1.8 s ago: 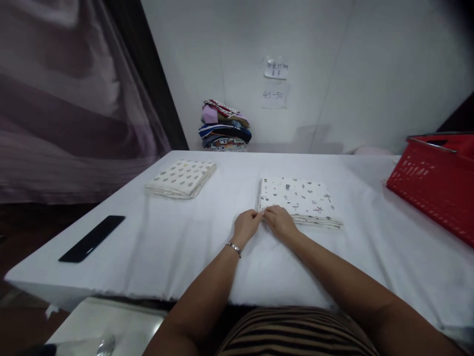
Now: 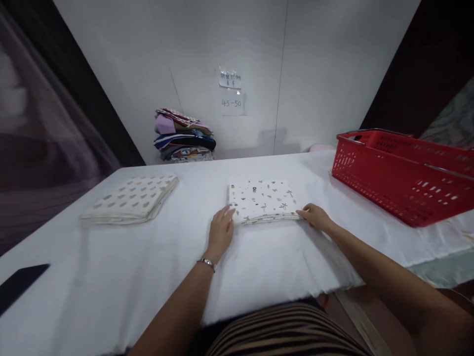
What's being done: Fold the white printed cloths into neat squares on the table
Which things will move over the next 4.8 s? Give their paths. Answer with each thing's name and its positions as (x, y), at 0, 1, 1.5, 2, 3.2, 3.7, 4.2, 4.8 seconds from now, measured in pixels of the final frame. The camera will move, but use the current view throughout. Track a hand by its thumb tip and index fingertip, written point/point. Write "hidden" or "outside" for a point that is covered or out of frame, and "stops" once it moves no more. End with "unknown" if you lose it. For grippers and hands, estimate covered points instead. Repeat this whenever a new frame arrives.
left hand: (231, 221)/(236, 211) (244, 199)/(243, 195) (242, 199)/(237, 194) (237, 190)/(229, 192) (236, 205)/(236, 208) (236, 206)/(237, 210) (231, 206)/(233, 206) (232, 194)/(234, 195)
right hand: (298, 211)/(302, 212) (276, 197)/(274, 188) (274, 195)/(274, 189) (279, 187)/(285, 179) (235, 198)/(237, 200) (234, 201)/(236, 202) (237, 201)/(236, 201) (237, 200)/(237, 198)

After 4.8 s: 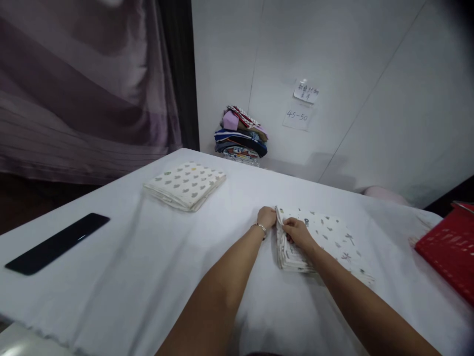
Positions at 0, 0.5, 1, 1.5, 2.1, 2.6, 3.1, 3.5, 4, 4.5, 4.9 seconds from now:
folded white cloth with small mixed prints: (321, 241) (319, 241) (319, 240) (320, 242) (304, 235) (306, 236) (308, 237) stops
right hand: (283, 228)/(284, 226) (279, 230)/(276, 233) (277, 248)/(275, 250) (329, 247)/(323, 241) (350, 266)/(349, 256) (353, 285)/(347, 270) (351, 290)/(346, 270) (356, 289)/(354, 277) (353, 289)/(349, 288) (359, 289)/(352, 291) (354, 288)/(348, 289)

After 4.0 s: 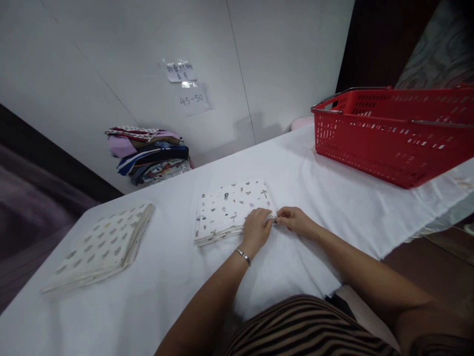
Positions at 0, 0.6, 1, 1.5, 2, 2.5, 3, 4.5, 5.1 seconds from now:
left hand: (270, 219)/(272, 215) (270, 219)/(273, 214) (270, 219)/(273, 214) (271, 220)/(273, 216) (270, 221)/(273, 214) (272, 220)/(275, 215) (272, 218)/(274, 218) (252, 226)/(255, 220) (252, 228)/(255, 226)
right hand: (276, 220)/(277, 220) (278, 217)/(278, 221) (277, 218)/(277, 221) (276, 221)/(277, 223) (277, 221)/(278, 223) (277, 222)/(280, 223) (275, 222)/(279, 224) (277, 222)/(271, 218) (277, 222)/(267, 220)

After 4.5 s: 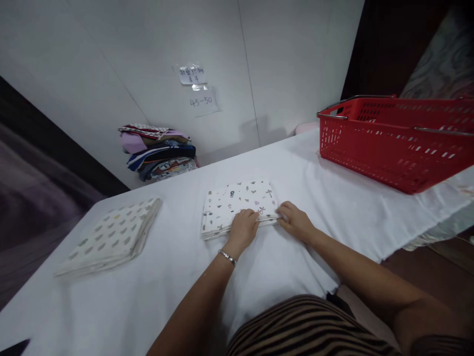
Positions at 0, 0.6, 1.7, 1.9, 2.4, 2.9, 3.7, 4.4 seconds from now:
left hand: (257, 222)/(260, 217) (257, 224)/(260, 223) (226, 233)/(229, 233) (228, 233)/(229, 232) (234, 231)/(237, 228) (225, 234)/(229, 232) (211, 215)/(208, 216) (230, 221)/(230, 215)
right hand: (281, 219)/(275, 216) (281, 220)/(271, 217) (272, 222)/(268, 223) (269, 222)/(265, 222) (264, 220)/(255, 219) (270, 224)/(258, 222) (263, 192)/(264, 180) (277, 199)/(284, 206)

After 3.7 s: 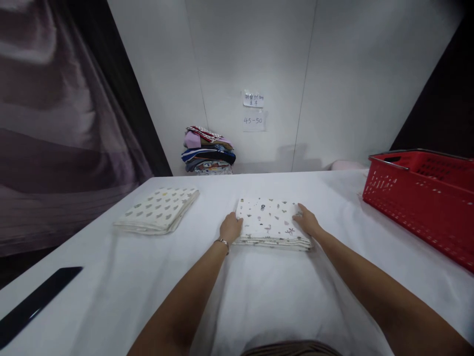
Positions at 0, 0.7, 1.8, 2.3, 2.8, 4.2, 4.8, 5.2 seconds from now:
left hand: (241, 219)/(237, 219) (260, 231)/(261, 225) (254, 242)/(257, 235) (250, 242)/(254, 238) (263, 241)/(266, 238) (262, 239)/(262, 237) (254, 242)/(261, 235) (241, 242)/(246, 236)
right hand: (294, 215)/(297, 203) (310, 226)/(316, 237) (309, 229)/(309, 224) (304, 244)/(293, 231) (286, 237)/(280, 233) stops

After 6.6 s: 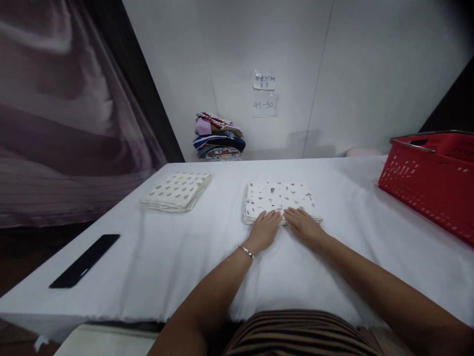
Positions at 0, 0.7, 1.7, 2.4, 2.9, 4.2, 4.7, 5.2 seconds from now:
left hand: (277, 226)/(283, 217) (241, 210)/(241, 217) (247, 215)/(243, 211) (267, 229)/(259, 221) (254, 210)/(254, 210) (255, 195)/(254, 203) (250, 192)/(248, 197) (256, 193)/(254, 188)
right hand: (292, 223)/(282, 214) (294, 225)/(282, 216) (296, 218)/(291, 206) (314, 200)/(315, 189) (263, 226)/(257, 221) (266, 237)/(255, 229) (265, 236)/(256, 228) (263, 241)/(255, 223)

